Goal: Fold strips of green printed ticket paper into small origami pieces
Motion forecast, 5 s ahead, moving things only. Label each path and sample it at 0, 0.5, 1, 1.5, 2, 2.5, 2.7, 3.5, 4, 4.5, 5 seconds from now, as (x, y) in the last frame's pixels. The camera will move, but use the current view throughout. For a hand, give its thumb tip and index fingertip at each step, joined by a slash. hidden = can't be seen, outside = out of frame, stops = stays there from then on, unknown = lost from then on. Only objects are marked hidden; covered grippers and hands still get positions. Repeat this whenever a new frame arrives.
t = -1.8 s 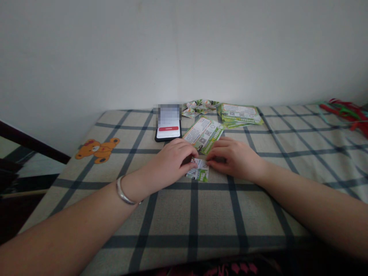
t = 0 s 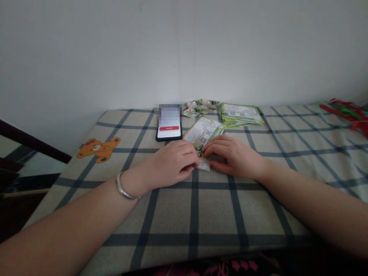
small folded green and white printed paper: (203, 164) (202, 162) (201, 164) (201, 164) (202, 165) (201, 157) stops
left hand: (192, 165)/(196, 167) (190, 159)/(196, 163) (196, 172)/(197, 161) (196, 170)/(194, 161) (197, 169)/(194, 163) (196, 163)/(189, 165) (195, 161)/(188, 166) (193, 159)/(189, 162) (193, 158)/(191, 160) (192, 159)/(191, 158) (195, 162)/(201, 161)
right hand: (210, 164)/(205, 159) (215, 162)/(205, 158) (212, 165)/(205, 159) (213, 168)/(206, 163) (211, 170)/(204, 165) (213, 163)/(212, 165) (214, 160)/(214, 165) (212, 156)/(208, 156) (212, 159)/(208, 159) stops

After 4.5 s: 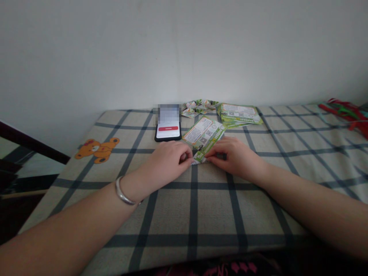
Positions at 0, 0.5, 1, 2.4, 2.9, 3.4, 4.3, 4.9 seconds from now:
left hand: (191, 159)/(190, 158) (194, 162)/(200, 162) (195, 164)/(199, 162) (189, 167)/(195, 164) (187, 167)/(194, 165) (185, 169)/(191, 168) (190, 168)/(196, 166) (191, 167)/(193, 168)

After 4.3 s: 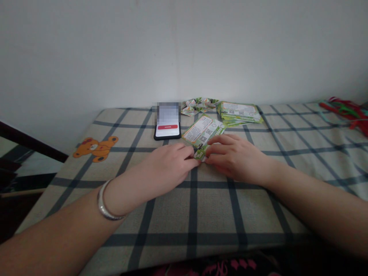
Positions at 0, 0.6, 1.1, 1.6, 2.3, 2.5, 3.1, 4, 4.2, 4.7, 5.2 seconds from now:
left hand: (189, 167)/(195, 165) (190, 165)/(192, 167) (192, 164)/(190, 165) (193, 161)/(192, 156) (197, 159)/(195, 156) (196, 159)/(195, 155) (194, 154)/(199, 154) (197, 155)/(197, 150) stops
right hand: (211, 165)/(208, 164) (206, 161)/(208, 162) (204, 160)/(201, 158) (205, 159)/(203, 158) (207, 159)/(205, 159) (209, 160)/(206, 160) (208, 160)/(206, 161) (208, 161)/(201, 155) (206, 160)/(201, 153) stops

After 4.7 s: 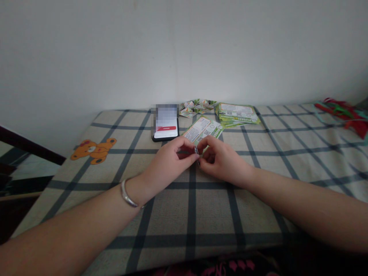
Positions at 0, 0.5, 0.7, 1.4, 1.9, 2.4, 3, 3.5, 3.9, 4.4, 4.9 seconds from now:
small folded green and white printed paper: (198, 156) (198, 159) (199, 161) (197, 162) (198, 160) (197, 158) (202, 158) (202, 162) (201, 152) (198, 146) (197, 148)
left hand: (199, 156)/(196, 152) (197, 157)/(196, 153) (194, 159)/(198, 156) (191, 160)/(195, 157) (194, 159)/(197, 157) (194, 158)/(195, 159) (198, 157)/(201, 150) (198, 160)/(197, 160) (198, 154)/(194, 152) (194, 150)/(192, 145) (194, 152)/(194, 148)
right hand: (201, 161)/(199, 153) (203, 161)/(198, 154) (205, 160)/(200, 156) (201, 163)/(199, 158) (203, 162)/(202, 160) (203, 160)/(204, 159) (206, 151)/(201, 153) (202, 156)/(198, 156) (204, 148)/(202, 143) (200, 155)/(196, 135) (201, 149)/(196, 134)

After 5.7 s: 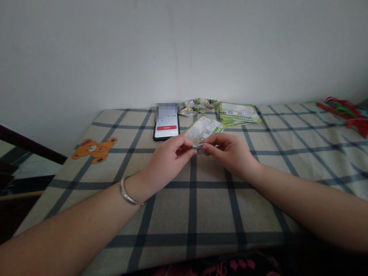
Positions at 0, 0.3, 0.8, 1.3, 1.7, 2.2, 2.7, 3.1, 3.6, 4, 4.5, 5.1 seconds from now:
small folded green and white printed paper: (199, 147) (199, 149) (197, 149) (198, 152) (196, 146) (200, 150) (200, 152) (199, 155) stops
left hand: (196, 151)/(195, 151) (197, 151)/(194, 153) (195, 151)/(188, 160) (196, 151)/(188, 161) (195, 150)/(187, 159) (192, 153)/(190, 158) (195, 153)/(189, 161) (196, 156)/(188, 165) (192, 155)/(191, 159) (194, 156)/(193, 157) stops
right hand: (200, 147)/(200, 148) (201, 145)/(204, 151) (199, 149)/(202, 153) (201, 154)/(207, 158) (201, 150)/(206, 155) (201, 158)/(204, 161) (198, 159)/(199, 160) (200, 155)/(205, 158) (199, 157)/(201, 158) (202, 156)/(201, 158) stops

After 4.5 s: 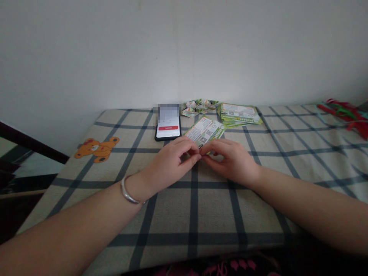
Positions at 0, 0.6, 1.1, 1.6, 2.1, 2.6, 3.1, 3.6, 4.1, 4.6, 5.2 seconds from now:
left hand: (198, 156)/(198, 157) (197, 155)/(196, 157) (195, 155)/(196, 155) (194, 154)/(195, 152) (191, 153)/(192, 151) (188, 152)/(191, 147) (193, 153)/(194, 149) (195, 153)/(197, 149) (195, 156)/(200, 154) (196, 158)/(197, 159) (196, 158)/(198, 158)
right hand: (205, 158)/(203, 158) (205, 158)/(202, 159) (204, 158)/(201, 157) (206, 157)/(202, 156) (207, 155)/(207, 154) (210, 152)/(211, 148) (209, 155)/(203, 152) (204, 157)/(204, 154) (206, 156)/(205, 157) (207, 156)/(207, 155) (210, 156)/(209, 154)

